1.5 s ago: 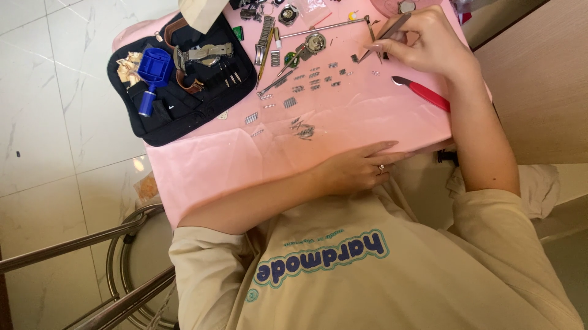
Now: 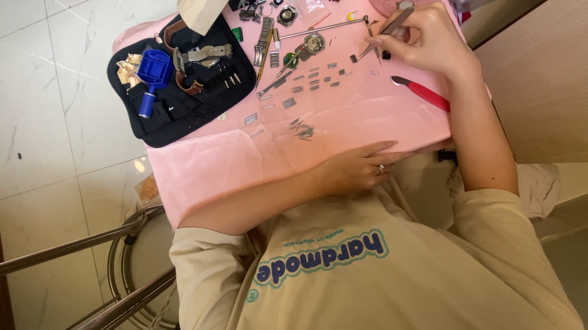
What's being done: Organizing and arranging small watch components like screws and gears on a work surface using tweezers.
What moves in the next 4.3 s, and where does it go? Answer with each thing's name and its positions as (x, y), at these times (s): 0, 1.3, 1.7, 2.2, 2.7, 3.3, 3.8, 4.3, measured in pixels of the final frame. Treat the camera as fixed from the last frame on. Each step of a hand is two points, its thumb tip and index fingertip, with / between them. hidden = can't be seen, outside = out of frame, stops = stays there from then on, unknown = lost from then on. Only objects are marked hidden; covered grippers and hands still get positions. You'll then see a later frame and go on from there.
metal tweezers: (387, 32) (389, 26) (389, 27) (377, 38) (308, 67) (310, 95) (310, 96) (325, 70)
right hand: (373, 38)/(378, 41) (371, 30)/(385, 29) (372, 29)/(379, 32) (359, 43)/(367, 37) (294, 78)/(313, 80) (305, 106)/(304, 105) (305, 107)/(304, 106) (313, 84)/(318, 86)

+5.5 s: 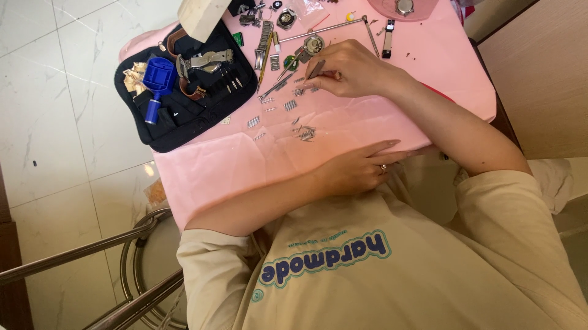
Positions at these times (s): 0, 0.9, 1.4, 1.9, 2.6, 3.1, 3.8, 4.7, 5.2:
metal tweezers: (313, 75) (313, 75) (313, 74) (307, 95) (314, 80) (316, 72) stops
right hand: (303, 85)/(308, 84) (302, 89)/(307, 85) (304, 83)/(309, 83) (301, 106)/(301, 105) (304, 93)/(308, 92) (306, 84)/(314, 87) (302, 86)/(323, 86) (304, 84)/(324, 86) (308, 78)/(314, 79)

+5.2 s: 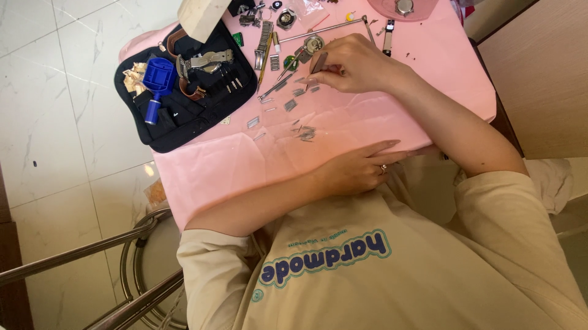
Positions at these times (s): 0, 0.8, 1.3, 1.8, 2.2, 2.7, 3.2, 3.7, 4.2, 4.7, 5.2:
metal tweezers: (316, 69) (316, 69) (315, 72) (315, 72) (315, 72) (316, 69) (316, 70) (317, 66) (313, 71) (305, 82) (306, 81)
right hand: (308, 78)/(314, 79) (305, 81)/(313, 79) (309, 81)/(309, 82) (305, 83)/(310, 82) (304, 85)/(310, 84) (305, 82)/(311, 78) (305, 84)/(327, 82) (304, 79)/(310, 75) (302, 84)/(306, 83) (295, 94)/(295, 88) (295, 95)/(296, 88)

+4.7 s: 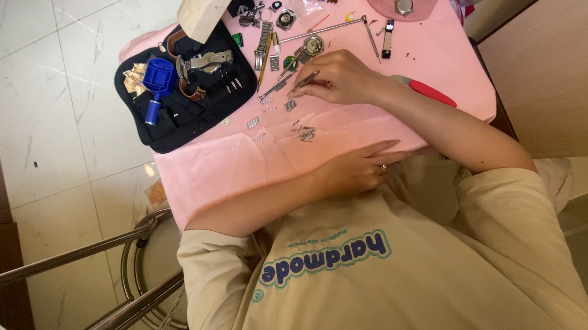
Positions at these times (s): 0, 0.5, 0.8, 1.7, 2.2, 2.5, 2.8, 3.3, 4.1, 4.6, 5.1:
metal tweezers: (305, 82) (306, 82) (304, 84) (310, 82) (308, 83) (308, 84) (308, 85) (307, 85) (305, 97) stops
right hand: (294, 95)/(294, 88) (295, 95)/(296, 88) (294, 97)/(293, 90) (297, 94)/(304, 89) (298, 95)/(303, 92) (297, 97)/(307, 95) (296, 96)/(307, 94) (295, 96)/(305, 95) (298, 109)/(294, 108) (297, 112)/(296, 110) (297, 111)/(300, 108)

